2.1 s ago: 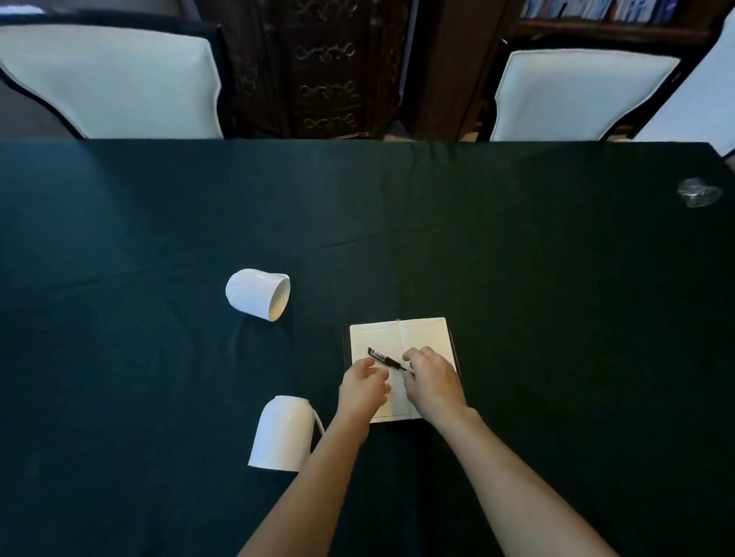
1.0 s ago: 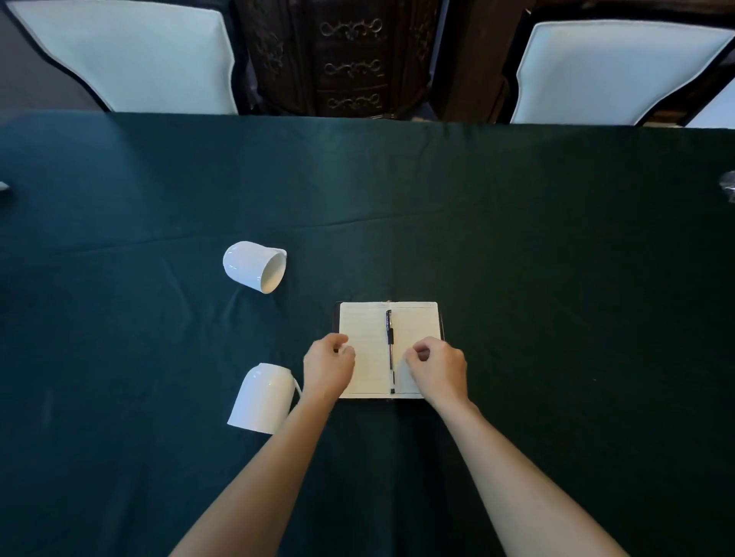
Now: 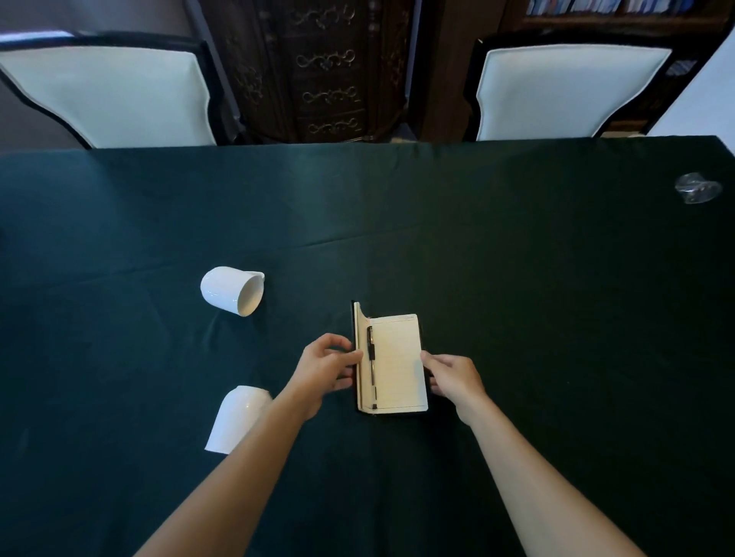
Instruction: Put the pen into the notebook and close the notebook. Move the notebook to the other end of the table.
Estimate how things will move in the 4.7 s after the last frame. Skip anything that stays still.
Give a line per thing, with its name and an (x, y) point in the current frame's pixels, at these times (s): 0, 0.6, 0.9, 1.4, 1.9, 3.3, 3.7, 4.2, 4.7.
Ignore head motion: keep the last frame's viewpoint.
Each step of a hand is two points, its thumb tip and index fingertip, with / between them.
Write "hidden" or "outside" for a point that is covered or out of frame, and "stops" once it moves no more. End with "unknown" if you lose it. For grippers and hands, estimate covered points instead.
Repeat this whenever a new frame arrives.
brown leather notebook: (388, 363) (398, 355) (399, 356) (405, 371) (438, 437) hidden hidden hidden hidden
left hand: (359, 353)/(353, 349) (416, 360)/(409, 353) (405, 343)/(412, 353) (388, 381)/(374, 358) (427, 341)/(433, 331) unknown
right hand: (422, 352)/(423, 357) (423, 358)/(414, 359) (411, 371)/(413, 361) (429, 387)/(426, 372) (476, 469)/(467, 432) unknown

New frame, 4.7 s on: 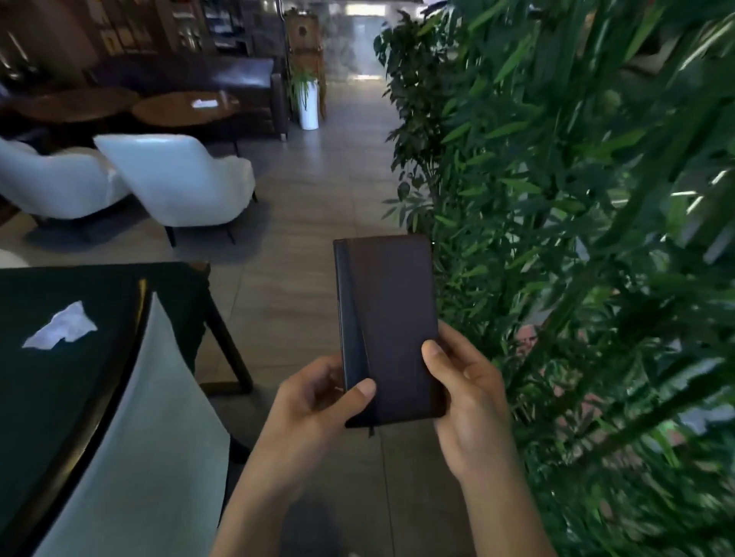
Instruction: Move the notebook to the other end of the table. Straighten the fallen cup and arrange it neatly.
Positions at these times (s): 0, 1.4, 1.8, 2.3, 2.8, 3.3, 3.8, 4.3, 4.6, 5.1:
brown leather notebook: (389, 331) (311, 165) (224, 158) (152, 187) (125, 244) (129, 271) (128, 272) (129, 271) (129, 271) hidden
left hand: (367, 382)/(374, 371) (318, 192)/(313, 189) (237, 180)/(232, 177) (172, 204)/(168, 204) (144, 253)/(144, 260) (149, 282)/(148, 291) (146, 279)/(143, 292) (83, 291)/(80, 307) outside outside
right hand: (428, 345)/(419, 317) (331, 177)/(325, 169) (247, 162)/(241, 160) (172, 187)/(165, 183) (142, 244)/(135, 242) (144, 269)/(136, 266) (143, 273)/(144, 273) (90, 269)/(58, 266) outside outside

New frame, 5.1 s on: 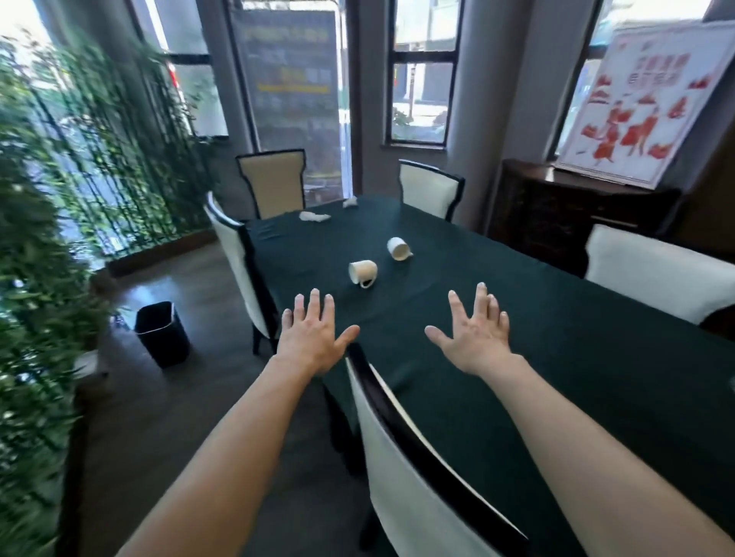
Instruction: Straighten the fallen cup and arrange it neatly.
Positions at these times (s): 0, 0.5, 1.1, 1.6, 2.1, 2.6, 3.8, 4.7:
white mug: (363, 272) (363, 272) (363, 272) (363, 272) (363, 272) (363, 268) (344, 273) (340, 273)
left hand: (353, 325)/(325, 292) (297, 290)/(274, 268) (294, 271)/(278, 259) (290, 256)/(283, 250) (313, 248)/(310, 250) (344, 251)/(341, 260) (339, 255)/(344, 259) (339, 256)/(343, 259)
right hand: (429, 323)/(456, 289) (350, 282)/(374, 254) (338, 268)/(356, 251) (329, 263)/(349, 255) (337, 259)/(355, 252) (354, 264)/(370, 261) (342, 262)/(341, 260) (347, 262)/(341, 267)

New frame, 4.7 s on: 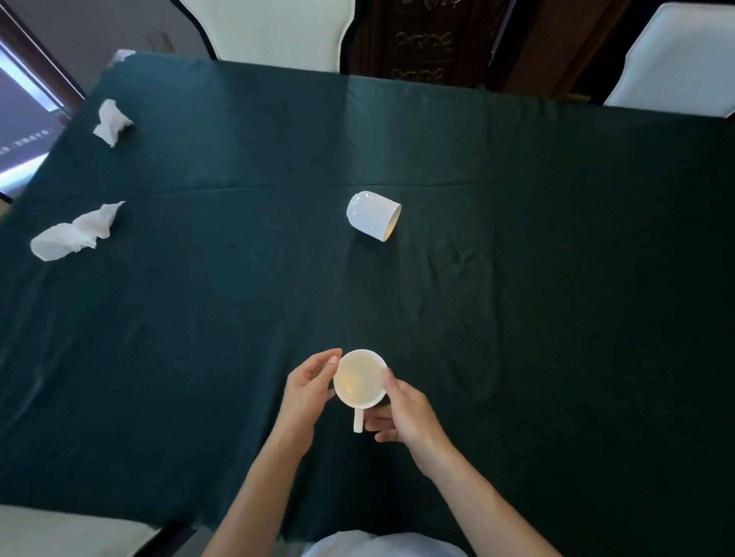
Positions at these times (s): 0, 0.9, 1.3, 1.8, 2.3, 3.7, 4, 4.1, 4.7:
white mug: (373, 216) (374, 216) (374, 218) (388, 224) (426, 290) (435, 387) stops
left hand: (334, 358)/(343, 354) (355, 204)/(345, 197) (360, 224)/(356, 210) (375, 217)/(363, 207) (401, 265)/(419, 272) (417, 395)/(436, 388) (411, 432)/(413, 419) (385, 456)/(390, 446) (372, 416)/(384, 412)
right hand: (383, 370)/(371, 382) (373, 245)/(405, 195) (379, 238)/(385, 203) (384, 206)/(398, 213) (438, 245)/(431, 254) (446, 393)/(447, 378) (448, 420)/(452, 408) (439, 436)/(442, 426) (419, 418)/(409, 419)

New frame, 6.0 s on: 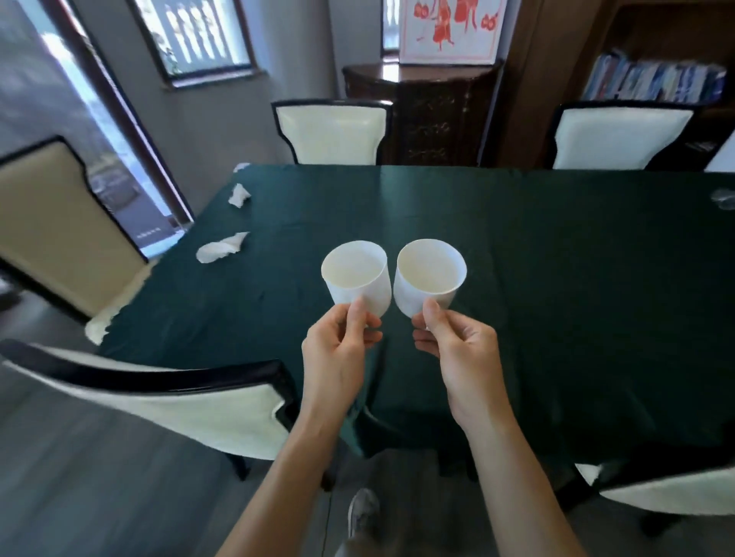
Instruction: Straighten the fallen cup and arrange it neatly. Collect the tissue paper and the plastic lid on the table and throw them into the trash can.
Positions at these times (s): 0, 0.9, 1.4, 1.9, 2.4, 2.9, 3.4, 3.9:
white mug: (357, 277) outside outside (61, 251) (121, 278) (123, 292) (125, 279) (125, 279)
white mug: (428, 277) (99, 275) (96, 257) (148, 258) (182, 293) (182, 302) (185, 297) (185, 297)
left hand: (355, 301)/(374, 328) outside outside/(1, 285) (74, 268)/(76, 277) (131, 297)/(136, 307) (130, 320)/(136, 321) (112, 270)/(119, 289) (200, 241)/(201, 239)
right hand: (428, 302)/(411, 319) (90, 296)/(72, 320) (89, 271)/(69, 288) (142, 264)/(130, 276) (169, 304)/(159, 312) (164, 318)/(159, 325) (197, 278)/(223, 287) (222, 252)/(228, 237)

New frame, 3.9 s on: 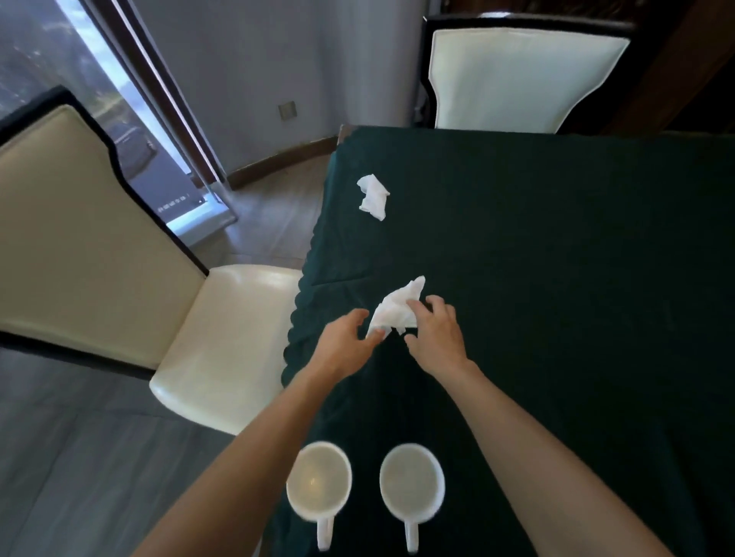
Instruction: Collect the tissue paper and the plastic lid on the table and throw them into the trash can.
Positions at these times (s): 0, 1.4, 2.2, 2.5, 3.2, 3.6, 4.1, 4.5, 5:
larger crumpled white tissue: (396, 309) (368, 300) (425, 304) (579, 366) outside hidden hidden hidden hidden
smaller crumpled white tissue: (373, 196) (375, 211) (449, 327) (611, 416) hidden hidden hidden hidden hidden
left hand: (383, 328)/(365, 309) (356, 299)/(360, 298) (431, 314)/(448, 312) (601, 389)/(626, 396) unknown
right hand: (410, 336)/(410, 303) (376, 219)/(375, 211) (434, 321)/(424, 319) (618, 432)/(624, 397) unknown

